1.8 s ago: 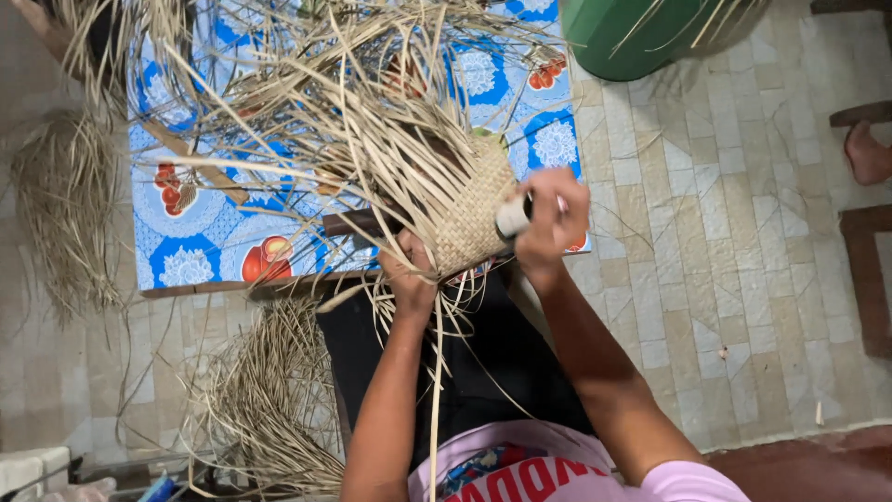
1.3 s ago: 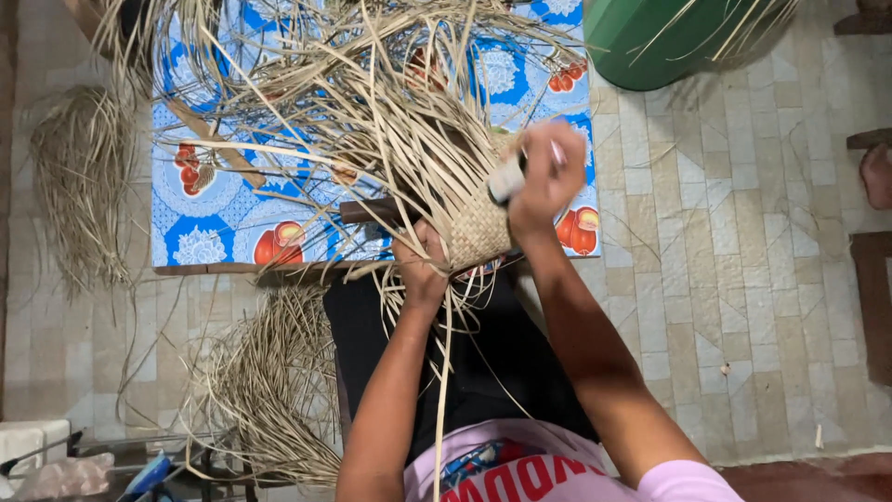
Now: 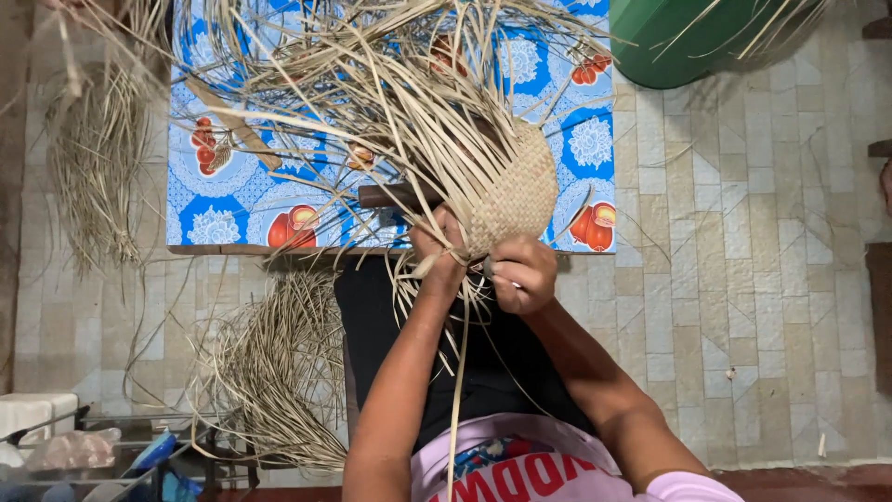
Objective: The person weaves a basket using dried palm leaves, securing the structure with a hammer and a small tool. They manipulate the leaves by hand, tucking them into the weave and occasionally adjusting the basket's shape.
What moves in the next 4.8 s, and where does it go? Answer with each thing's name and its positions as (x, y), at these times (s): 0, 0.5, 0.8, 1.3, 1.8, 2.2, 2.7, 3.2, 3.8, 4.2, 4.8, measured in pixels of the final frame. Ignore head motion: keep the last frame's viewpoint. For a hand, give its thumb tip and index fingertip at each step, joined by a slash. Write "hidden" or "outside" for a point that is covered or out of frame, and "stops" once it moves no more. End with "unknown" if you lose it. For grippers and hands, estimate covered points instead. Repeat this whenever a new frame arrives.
partly woven palm-leaf basket on wooden mold: (502, 185) (504, 189) (482, 207) (503, 188) (506, 185) (508, 184) (492, 189) (491, 192) (485, 181) (500, 178) (506, 174)
small dark bottle with polka-dot cap: (499, 272) (545, 244) (508, 166) (508, 241) (542, 247) (534, 240) (536, 186) (527, 177) (503, 186) (515, 254) (517, 242)
right hand: (497, 281)/(494, 269) (567, 255)/(551, 228) (542, 140)/(517, 138) (521, 247)/(504, 222) (568, 252)/(542, 230) (564, 243)/(536, 222) (534, 145)/(536, 136) (472, 194)/(499, 161) (492, 177)/(502, 162) (524, 284)/(513, 250) (515, 263)/(508, 242)

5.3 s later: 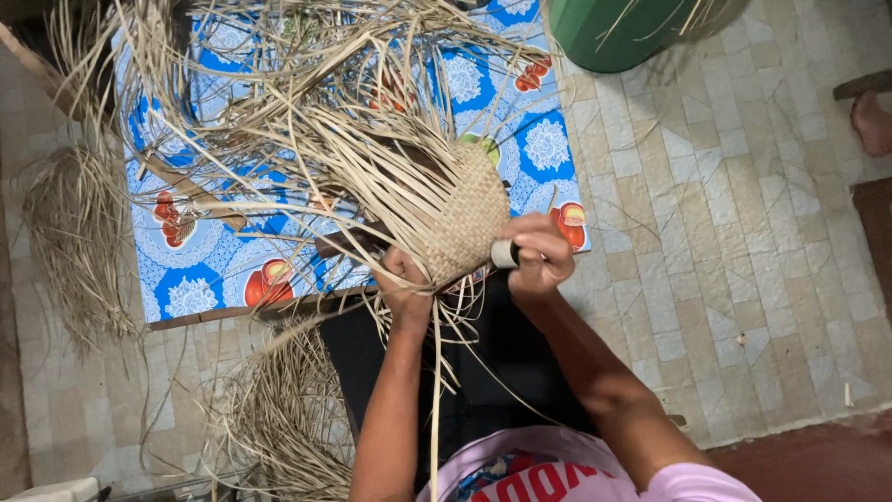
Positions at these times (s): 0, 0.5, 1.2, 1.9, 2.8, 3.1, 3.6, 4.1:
small dark bottle with polka-dot cap: (510, 254) (514, 207) (507, 200) (528, 161) (491, 204) (461, 218) (530, 152) (521, 160)
left hand: (405, 250)/(422, 267) (405, 241)/(409, 268) (403, 243)/(417, 264) (394, 238)/(414, 251) stops
right hand: (522, 252)/(510, 238) (532, 161)/(528, 169) (518, 146)/(514, 154) (513, 150)/(538, 127) (506, 168)/(504, 172) (470, 179)/(469, 186) (513, 152)/(537, 124) (490, 203)/(499, 180)

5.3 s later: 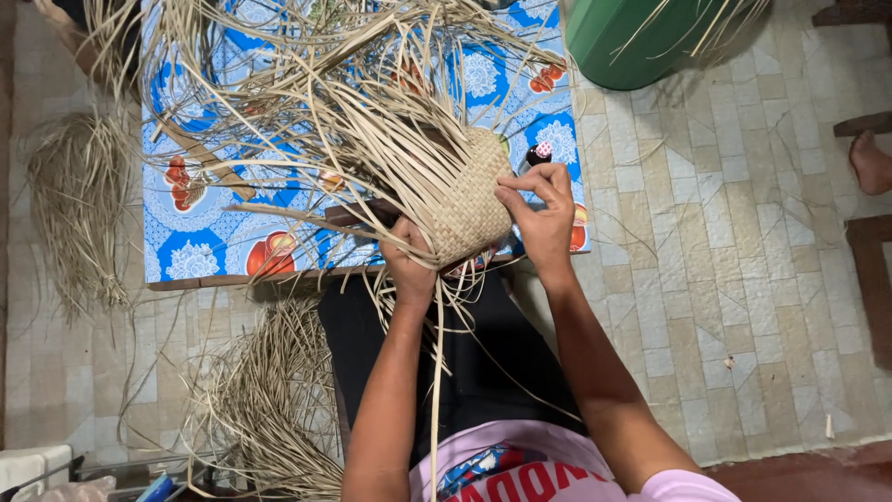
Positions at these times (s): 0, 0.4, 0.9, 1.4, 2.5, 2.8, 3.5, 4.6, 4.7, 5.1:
partly woven palm-leaf basket on wooden mold: (460, 194) (464, 193) (459, 193) (461, 191) (461, 178) (462, 181) (462, 179) (454, 176) (457, 174) (464, 180)
left hand: (407, 222)/(427, 230) (410, 223)/(430, 233) (414, 220)/(431, 238) (411, 219)/(427, 225) (425, 206)/(420, 201) (421, 202)/(417, 200) (415, 205)/(426, 194) (339, 268)/(343, 258) (359, 287)/(368, 276) (394, 210)/(366, 239)
right hand: (495, 189)/(502, 178) (499, 213)/(501, 223) (494, 186)/(493, 183) (512, 175)/(514, 171) (431, 272)/(430, 252) (504, 313)/(489, 311) (632, 153)/(534, 171) (423, 261)/(453, 229) (427, 256)/(454, 235) (442, 273)/(464, 251)

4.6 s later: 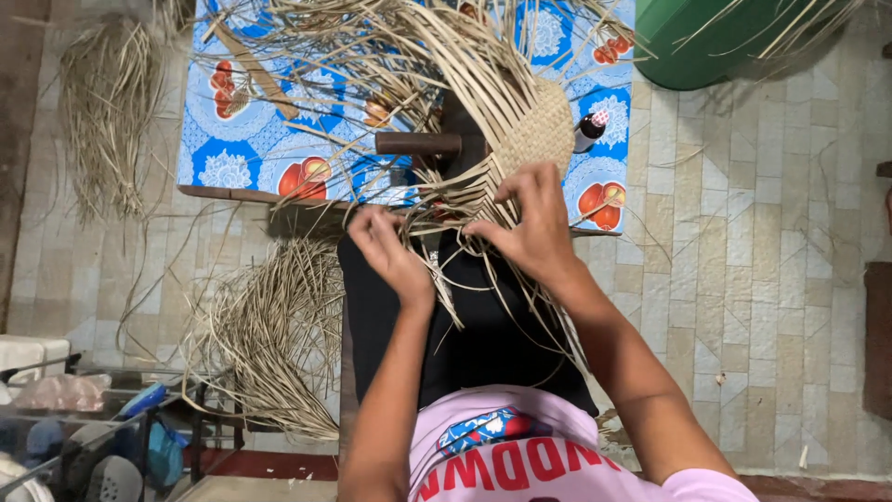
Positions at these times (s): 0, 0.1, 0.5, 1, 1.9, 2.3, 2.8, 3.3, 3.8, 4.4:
partly woven palm-leaf basket on wooden mold: (519, 142) (520, 142) (522, 151) (519, 148) (506, 139) (495, 152) (499, 164) (514, 152) (518, 143) (509, 146)
left hand: (381, 218)/(385, 209) (395, 242)/(404, 233) (449, 168)/(405, 196) (441, 116)/(422, 118) (388, 125)/(415, 135) (388, 126)/(412, 131) (367, 148)/(387, 153) (410, 116)/(427, 126) (428, 92)/(452, 104) (419, 96)/(446, 106)
right hand: (468, 226)/(506, 198) (471, 223)/(504, 205) (477, 244)/(506, 225) (479, 248)/(508, 229) (548, 239)/(460, 244) (521, 210)/(449, 219) (519, 143)/(466, 155) (582, 136)/(545, 139) (507, 38)/(489, 42) (526, 53)/(519, 56)

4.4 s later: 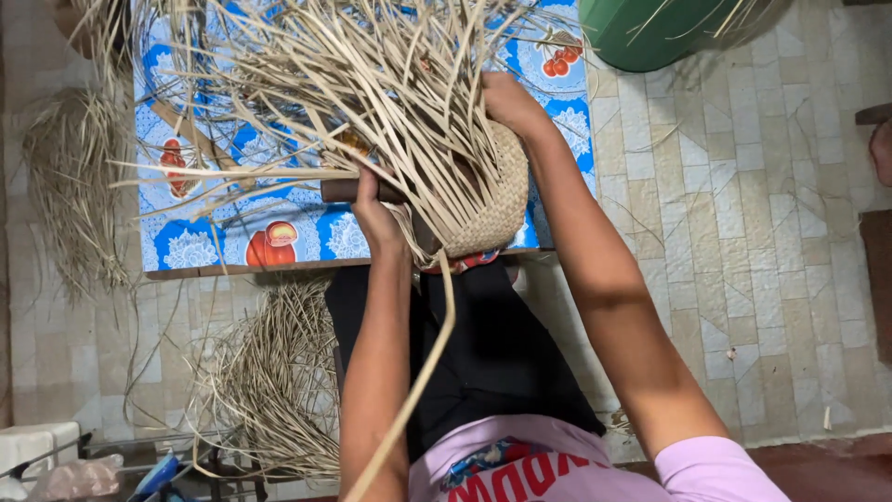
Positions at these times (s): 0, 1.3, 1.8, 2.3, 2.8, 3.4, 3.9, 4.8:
partly woven palm-leaf basket on wooden mold: (467, 188) (468, 197) (474, 197) (469, 183) (465, 183) (463, 182) (458, 188) (450, 199)
left hand: (362, 161)/(393, 163) (369, 183)/(380, 187) (232, 239)/(223, 246) (301, 244)/(299, 236) (381, 198)/(368, 198) (384, 211)/(372, 212) (402, 224)/(420, 254) (398, 224)/(419, 256)
right hand: (469, 89)/(463, 92) (517, 189)/(521, 158) (517, 184)/(510, 151) (529, 178)/(508, 163) (522, 187)/(497, 180) (521, 187)/(493, 174) (514, 193)/(484, 181) (478, 196)/(461, 179)

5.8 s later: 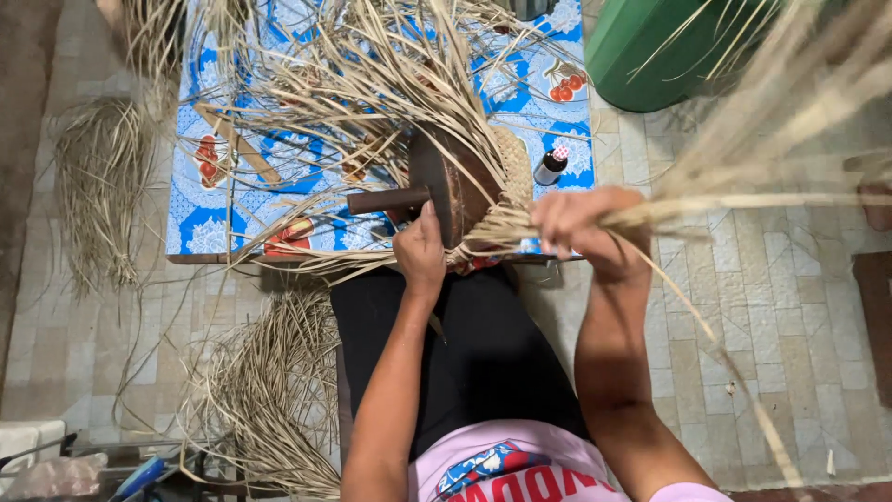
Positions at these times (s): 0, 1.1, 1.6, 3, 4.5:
left hand: (424, 208)/(438, 250) (420, 202)/(440, 243) (421, 208)/(434, 250) (466, 248)/(466, 226) (447, 239)/(463, 229)
right hand: (566, 245)/(561, 230) (429, 153)/(439, 143) (566, 195)/(545, 206) (479, 231)/(475, 227) (498, 241)/(484, 234)

